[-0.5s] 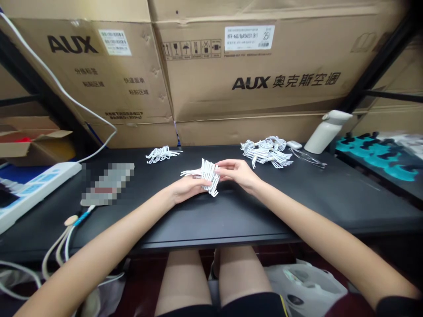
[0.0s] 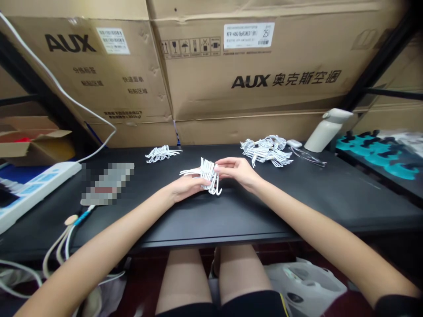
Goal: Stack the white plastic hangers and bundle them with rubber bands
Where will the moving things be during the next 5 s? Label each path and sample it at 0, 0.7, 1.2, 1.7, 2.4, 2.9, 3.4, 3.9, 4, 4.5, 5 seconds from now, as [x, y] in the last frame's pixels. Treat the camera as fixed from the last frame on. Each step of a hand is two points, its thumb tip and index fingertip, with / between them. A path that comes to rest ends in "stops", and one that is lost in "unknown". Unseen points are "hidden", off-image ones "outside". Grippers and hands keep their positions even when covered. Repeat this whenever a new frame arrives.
left hand: [213, 183]/[218, 171] [213, 184]/[218, 173] [210, 183]/[216, 173] [210, 184]/[216, 173] [212, 182]/[218, 172] [213, 184]/[219, 175] [212, 182]/[215, 174] [211, 177]/[214, 170] [210, 174]/[215, 169] [213, 178]/[219, 173] [213, 176]/[217, 174]

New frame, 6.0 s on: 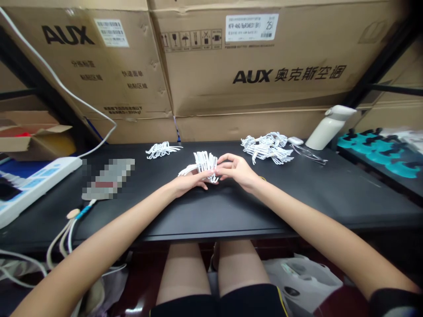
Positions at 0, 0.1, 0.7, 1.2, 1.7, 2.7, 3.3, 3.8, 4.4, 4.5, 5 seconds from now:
bunch of small white plastic hangers: [206, 166] [207, 166] [206, 164] [211, 170] [217, 163] [207, 169] [210, 174] stops
left hand: [215, 173]/[218, 168] [215, 174]/[217, 169] [215, 176]/[214, 173] [216, 178]/[217, 162] [213, 175]/[216, 153] [216, 173]/[215, 174] [215, 184]/[213, 163] [210, 178]/[210, 170] [212, 181]/[211, 174] [212, 182]/[211, 175] [216, 182]/[214, 171]
right hand: [214, 171]/[218, 164] [214, 172]/[218, 164] [212, 171]/[216, 157] [208, 172]/[212, 162] [218, 162]/[217, 156] [217, 173]/[216, 165] [219, 183]/[216, 171] [216, 181]/[214, 168] [215, 180]/[214, 176] [215, 185]/[213, 179] [212, 181]/[211, 177]

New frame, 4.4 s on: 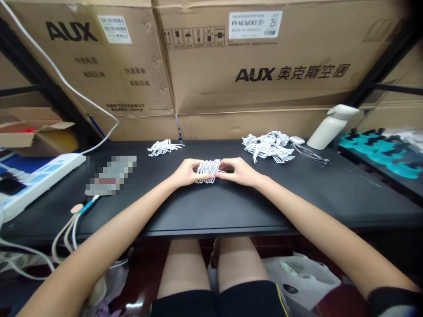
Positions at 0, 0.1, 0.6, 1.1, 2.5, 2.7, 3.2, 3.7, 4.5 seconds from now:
bunch of small white plastic hangers: [208, 171] [209, 170] [208, 171] [209, 173] [204, 171] [205, 171] [200, 168] stops
yellow rubber band: [260, 178] [260, 178] [260, 178] [260, 178] [260, 178] [260, 178] [259, 178] [259, 178] [249, 165]
left hand: [214, 179]/[212, 172] [214, 179]/[212, 172] [217, 179]/[215, 169] [211, 185]/[214, 172] [215, 168]/[216, 164] [216, 171]/[215, 165] [213, 166]/[213, 163] [212, 163]/[211, 162] [210, 162]/[211, 163]
right hand: [216, 177]/[216, 174] [217, 183]/[214, 176] [213, 179]/[213, 175] [219, 179]/[217, 179] [213, 173]/[214, 175] [215, 173]/[215, 177] [218, 169]/[217, 163] [260, 175]/[263, 177] [247, 156]/[249, 158]

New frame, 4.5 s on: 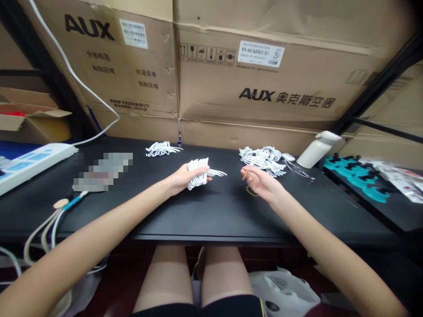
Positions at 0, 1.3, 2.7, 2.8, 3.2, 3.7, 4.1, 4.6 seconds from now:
yellow rubber band: [245, 175] [208, 175] [205, 170] [206, 171] [206, 173] [204, 179] [212, 178] [215, 176]
left hand: [210, 168]/[210, 169] [208, 164]/[209, 163] [201, 157]/[203, 159] [201, 157]/[202, 159] [203, 159]/[205, 162] [204, 159]/[206, 165] [205, 161]/[207, 165] [213, 180]/[215, 181]
right hand: [244, 167]/[246, 169] [207, 178]/[211, 179] [210, 183]/[206, 183] [212, 181]/[207, 181] [212, 181]/[208, 183] [208, 189]/[203, 191] [224, 171]/[223, 170] [222, 169]/[222, 171]

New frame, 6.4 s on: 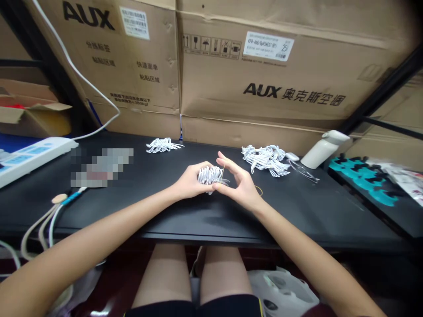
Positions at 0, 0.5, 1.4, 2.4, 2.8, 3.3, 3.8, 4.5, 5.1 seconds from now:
left hand: [219, 187]/[216, 175] [218, 197]/[218, 179] [218, 195]/[216, 178] [219, 186]/[219, 176] [219, 183]/[220, 172] [218, 179]/[215, 170] [212, 177]/[218, 166] [216, 177]/[215, 178] [212, 174]/[212, 175]
right hand: [214, 190]/[216, 160] [202, 187]/[203, 180] [230, 171]/[234, 175] [225, 180]/[224, 182] [224, 179]/[224, 181] [230, 171]/[231, 174] [224, 179]/[225, 173] [218, 181]/[225, 177] [216, 182]/[223, 177]

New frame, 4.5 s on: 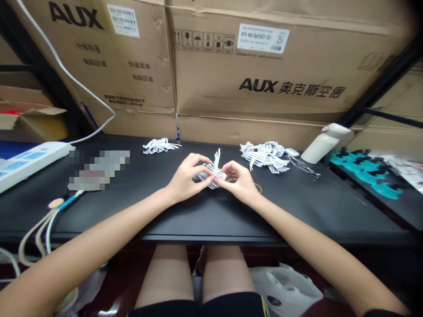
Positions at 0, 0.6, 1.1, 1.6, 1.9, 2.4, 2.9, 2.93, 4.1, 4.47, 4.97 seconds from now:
bunch of small white plastic hangers: [211, 175] [212, 175] [214, 173] [208, 164] [210, 168] [212, 167] [212, 167] [212, 166] [209, 172] [206, 169] [234, 155]
left hand: [212, 176]/[212, 177] [209, 173]/[209, 175] [212, 182]/[218, 171] [210, 165]/[209, 159] [212, 166]/[212, 163] [208, 166]/[213, 160] [207, 167]/[212, 160] [208, 167]/[212, 160] [206, 163]/[210, 160] [203, 160]/[205, 158] [197, 156]/[197, 155]
right hand: [215, 181]/[222, 176] [213, 181]/[220, 176] [218, 171]/[222, 170] [226, 161]/[226, 165] [217, 172]/[217, 169] [219, 169]/[219, 167] [220, 169]/[219, 167] [220, 169]/[219, 167] [217, 176]/[216, 170] [222, 172]/[221, 171] [242, 159]/[243, 163]

